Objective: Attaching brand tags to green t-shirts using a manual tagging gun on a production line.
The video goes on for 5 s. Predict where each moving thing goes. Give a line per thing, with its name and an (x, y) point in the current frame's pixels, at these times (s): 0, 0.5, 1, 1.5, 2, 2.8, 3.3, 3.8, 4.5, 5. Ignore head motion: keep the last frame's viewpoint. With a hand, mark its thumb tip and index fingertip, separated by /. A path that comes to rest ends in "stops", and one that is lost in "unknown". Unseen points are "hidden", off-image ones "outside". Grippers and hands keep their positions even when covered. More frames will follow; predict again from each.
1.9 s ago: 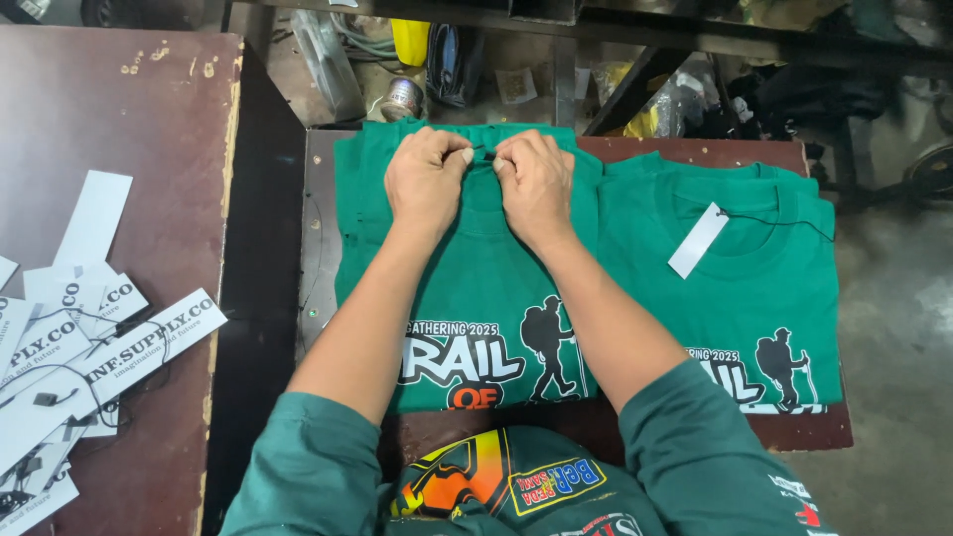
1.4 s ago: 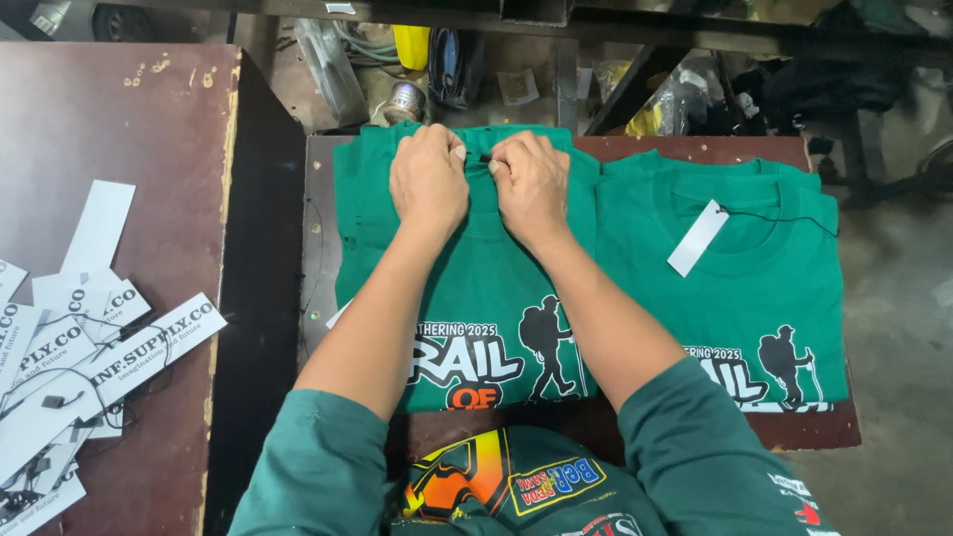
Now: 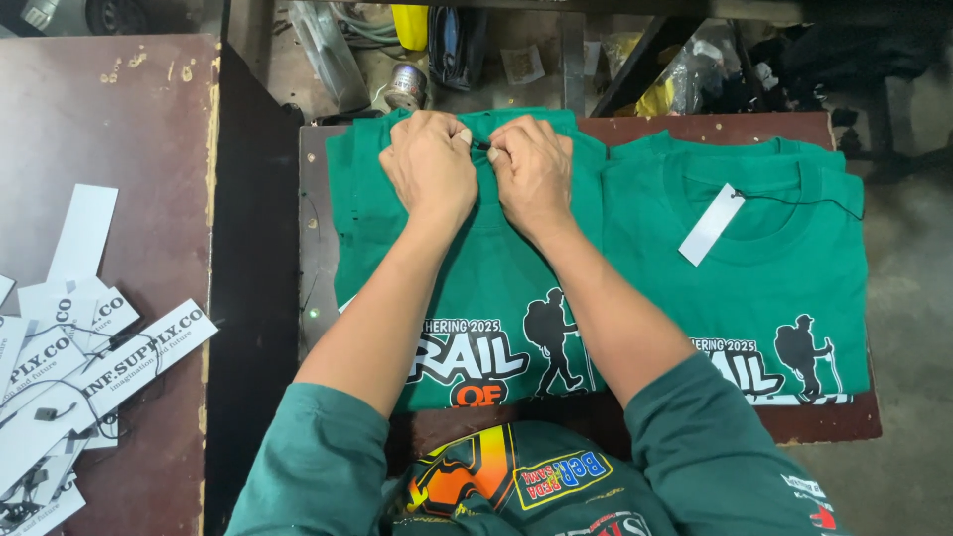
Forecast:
left hand: (463, 139)/(460, 151) (463, 139)/(459, 150) (465, 143)/(460, 152) (467, 147)/(463, 156) (468, 153)/(471, 154) (471, 151)/(465, 159) (468, 150)/(463, 155) (478, 159)/(470, 163) (459, 152)/(455, 159) (461, 153)/(455, 157)
right hand: (489, 150)/(498, 157) (489, 150)/(497, 158) (489, 150)/(498, 159) (487, 151)/(496, 158) (486, 153)/(494, 159) (487, 154)/(494, 159) (481, 153)/(482, 132) (480, 156)/(488, 162) stops

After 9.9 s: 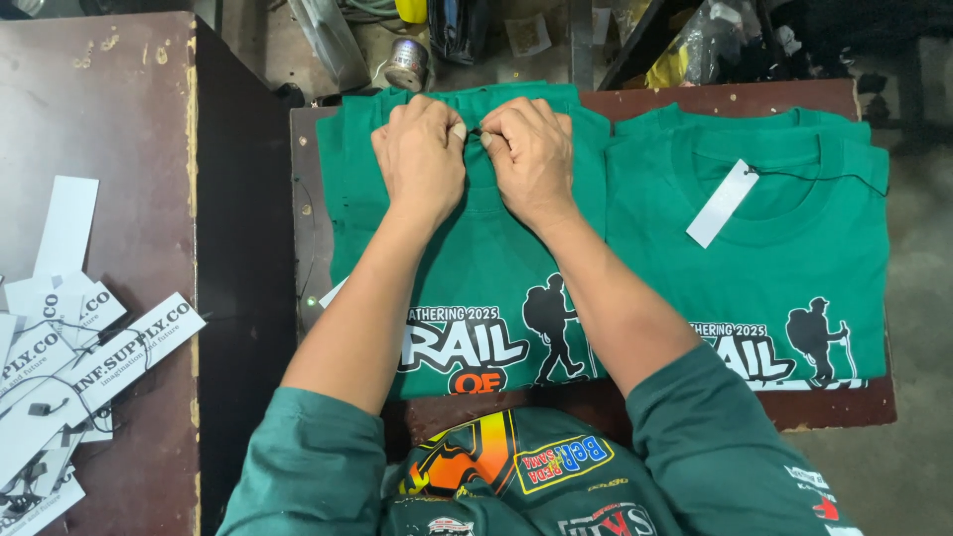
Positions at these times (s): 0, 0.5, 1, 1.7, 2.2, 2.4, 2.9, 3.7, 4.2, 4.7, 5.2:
white brand tag with black string: (474, 134) (473, 130) (398, 259) stops

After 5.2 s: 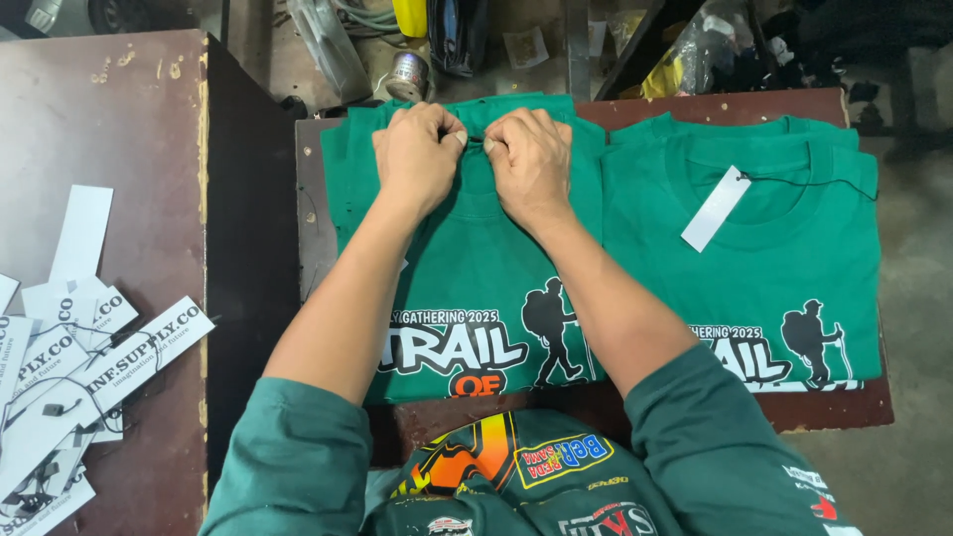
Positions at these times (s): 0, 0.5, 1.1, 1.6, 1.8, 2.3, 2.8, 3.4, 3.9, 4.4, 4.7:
white brand tag with black string: (402, 265) (403, 265) (402, 265) (402, 265) (405, 264) (480, 140) (403, 264) (403, 264) (401, 265) (402, 266) (412, 249)
left hand: (459, 138)/(456, 144) (465, 139)/(460, 143) (465, 142)/(458, 143) (470, 138)/(464, 140) (472, 135)/(467, 138) (470, 135)/(465, 138) (462, 122)/(467, 126) (466, 138)/(460, 141) (463, 133)/(459, 135) (467, 136)/(462, 142) (472, 143)/(466, 142)

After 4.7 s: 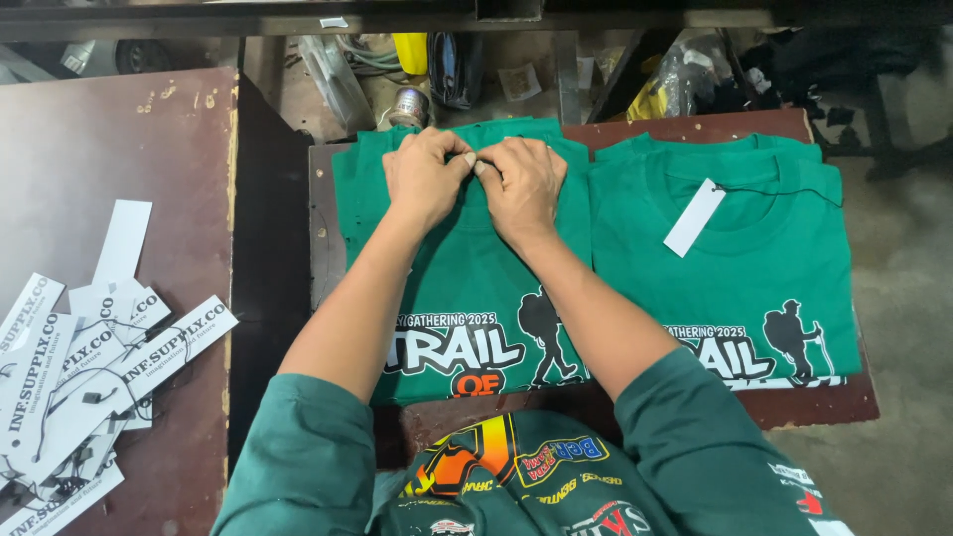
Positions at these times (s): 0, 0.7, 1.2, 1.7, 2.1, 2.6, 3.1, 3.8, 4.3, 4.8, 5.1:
white brand tag with black string: (416, 256) (439, 217) (464, 221) (469, 207) (479, 188) (471, 182) (475, 191) (477, 201) stops
left hand: (469, 161)/(464, 161) (472, 153)/(466, 147) (471, 160)/(472, 153) (480, 149)/(484, 138) (459, 90)/(441, 84) (418, 148)/(404, 130) (553, 407)/(563, 343) (484, 329)/(498, 309) (539, 368)/(542, 353) (496, 387)/(500, 352) (492, 393)/(495, 355)
right hand: (479, 165)/(480, 162) (621, 161)/(622, 171) (620, 190)/(620, 202) (621, 190)/(618, 202) (624, 193)/(620, 209) (618, 191)/(619, 203) (627, 189)/(626, 195) (635, 245)/(641, 206) (564, 194)/(594, 156) (556, 210)/(590, 158) (554, 206)/(587, 156)

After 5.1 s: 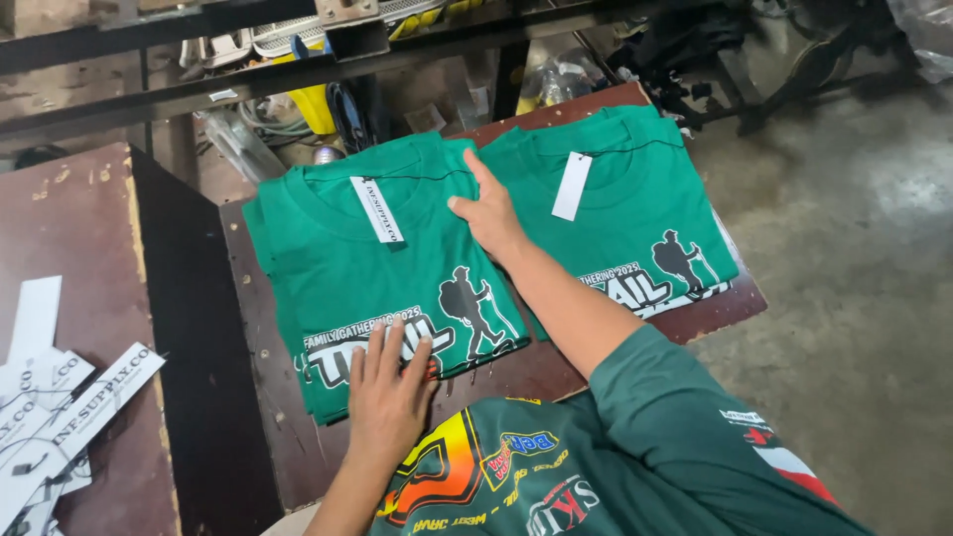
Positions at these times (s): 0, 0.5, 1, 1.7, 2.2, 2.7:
green printed t-shirt: (390, 261) (392, 259) (543, 189) (601, 223) stops
white brand tag with black string: (378, 210) (378, 210) (477, 150) (554, 179) stops
left hand: (435, 378)/(426, 339) (379, 381)/(399, 347) (522, 317)/(532, 283) (609, 265)/(581, 214) (512, 169)/(489, 180) (491, 167)/(472, 172)
right hand: (451, 201)/(468, 153) (454, 196)/(464, 148) (585, 101)/(602, 32) (657, 165)/(666, 122) (657, 162)/(660, 123) (659, 159)/(659, 118)

